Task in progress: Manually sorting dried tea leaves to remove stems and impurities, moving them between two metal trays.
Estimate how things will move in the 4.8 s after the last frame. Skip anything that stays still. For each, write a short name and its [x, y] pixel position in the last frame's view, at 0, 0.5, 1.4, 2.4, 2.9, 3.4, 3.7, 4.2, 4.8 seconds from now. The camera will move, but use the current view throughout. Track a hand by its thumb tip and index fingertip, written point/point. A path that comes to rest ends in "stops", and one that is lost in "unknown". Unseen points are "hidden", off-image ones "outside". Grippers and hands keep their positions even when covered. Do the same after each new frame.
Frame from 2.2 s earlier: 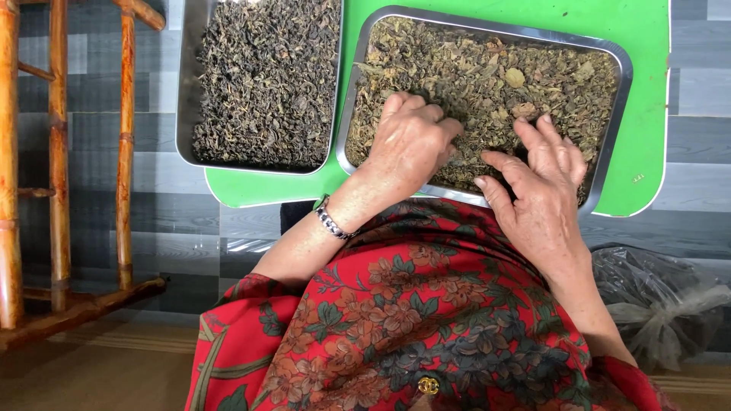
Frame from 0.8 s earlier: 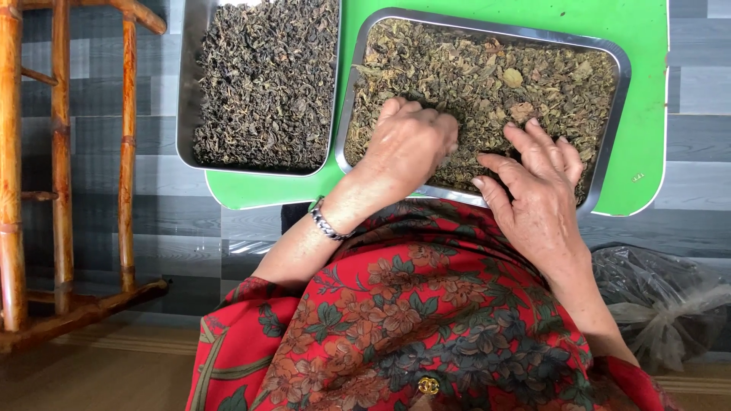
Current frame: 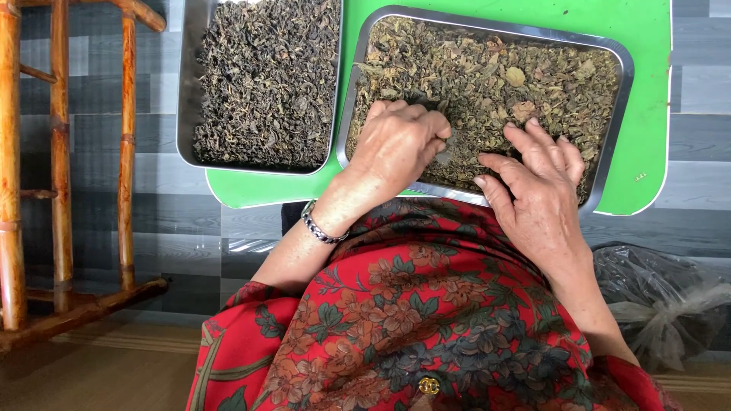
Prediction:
left hand: [438, 145]/[445, 135] [433, 134]/[441, 130] [435, 129]/[435, 129] [406, 127]/[406, 125] [404, 126]/[405, 123] [415, 136]/[416, 141] [424, 138]/[427, 140] [427, 131]/[429, 133] [453, 138]/[452, 144]
right hand: [480, 178]/[483, 158] [481, 178]/[484, 160] [480, 178]/[481, 160] [437, 215]/[434, 167] [448, 196]/[467, 141] [456, 189]/[466, 152] stops

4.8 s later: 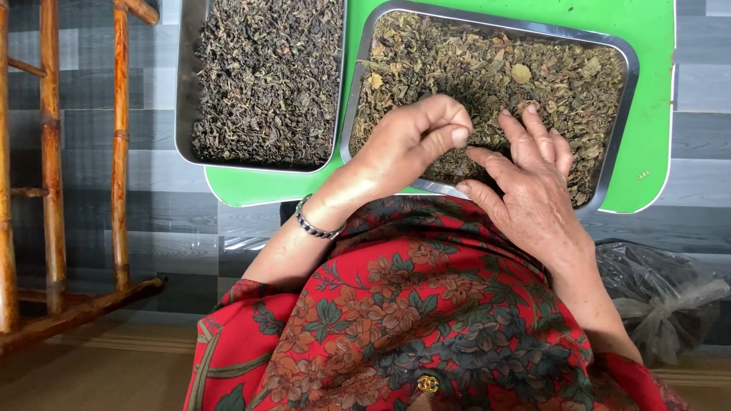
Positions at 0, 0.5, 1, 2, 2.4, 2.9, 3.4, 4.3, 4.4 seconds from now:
left hand: [464, 134]/[463, 140] [457, 133]/[466, 133] [443, 163]/[436, 164] [432, 197]/[431, 198] [439, 196]/[462, 178] [444, 196]/[460, 173] [437, 186]/[455, 174] [400, 258]/[415, 235] [399, 258]/[415, 242]
right hand: [464, 187]/[472, 151] [464, 186]/[470, 151] [470, 183]/[476, 151] [474, 179]/[486, 163] [473, 181]/[485, 146] [529, 231]/[513, 218] [494, 193]/[499, 174] [487, 216]/[482, 205] [488, 220]/[482, 210]

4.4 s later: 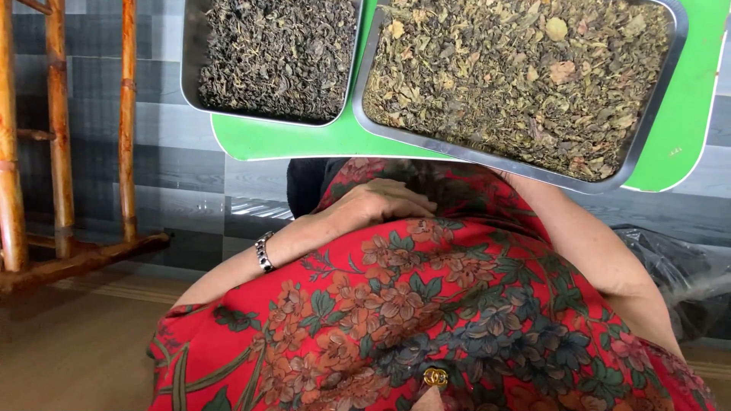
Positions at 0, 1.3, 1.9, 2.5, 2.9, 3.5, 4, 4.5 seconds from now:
shallow steel tray of olive-green tea leaves: [520, 70] [520, 70] [511, 74] [500, 69] [495, 75] stops
left hand: [414, 230]/[432, 215] [427, 217]/[436, 213] [407, 160]/[407, 142] [394, 144]/[401, 138] [403, 164]/[407, 153] [400, 171]/[407, 164] [390, 172]/[402, 166] [378, 177]/[395, 170]
right hand: [506, 201]/[500, 190] [618, 231]/[591, 227] [609, 69]/[675, 1] [566, 52]/outside [408, 92]/[393, 29] [460, 73]/[444, 48] [473, 87]/[472, 75] [455, 67]/[455, 41]

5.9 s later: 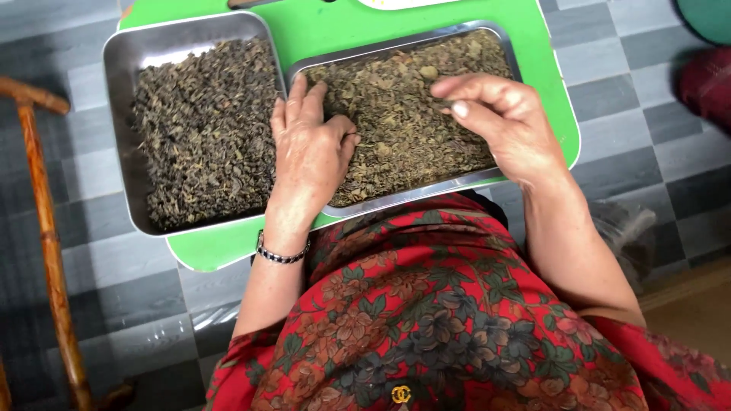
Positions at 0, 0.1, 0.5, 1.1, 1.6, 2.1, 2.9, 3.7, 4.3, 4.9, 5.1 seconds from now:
small dark curled tea leaf: [447, 111] [451, 114] [474, 114] [452, 129] hidden hidden hidden hidden hidden hidden hidden
small dark tea leaf piece: hidden hidden hidden hidden hidden hidden [392, 130] [420, 109] [423, 98] hidden hidden
left hand: [354, 138]/[348, 136] [353, 137]/[347, 135] [351, 138]/[348, 137] [348, 138]/[348, 135] [354, 134]/[345, 128] [346, 127]/[345, 123] [352, 139]/[352, 142] [354, 142]/[354, 132] [350, 140]/[349, 124] [352, 144]/[349, 123] [339, 139]/[347, 102]
right hand: [453, 107]/[449, 110] [456, 110]/[455, 115] [482, 119]/[478, 109] [463, 126]/[462, 115] [282, 90]/[266, 76] [393, 133]/[380, 111] [399, 137]/[394, 126] [423, 111]/[423, 108] [421, 96]/[424, 95] [304, 82]/[316, 92] [245, 103]/[234, 104]

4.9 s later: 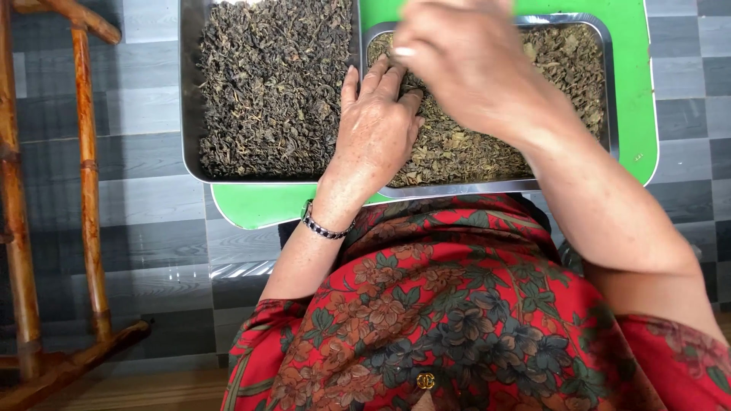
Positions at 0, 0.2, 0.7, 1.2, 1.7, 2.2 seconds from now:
left hand: [415, 121]/[417, 98] [405, 113]/[422, 74] [421, 122]/[417, 115] [420, 123]/[416, 114] [421, 123]/[418, 114] [420, 124]/[421, 109]
right hand: [397, 41]/[406, 55] [331, 54]/[319, 53] [443, 107]/[432, 104] [442, 106]/[438, 98] [465, 88]/[466, 78] [395, 71]/[394, 64]

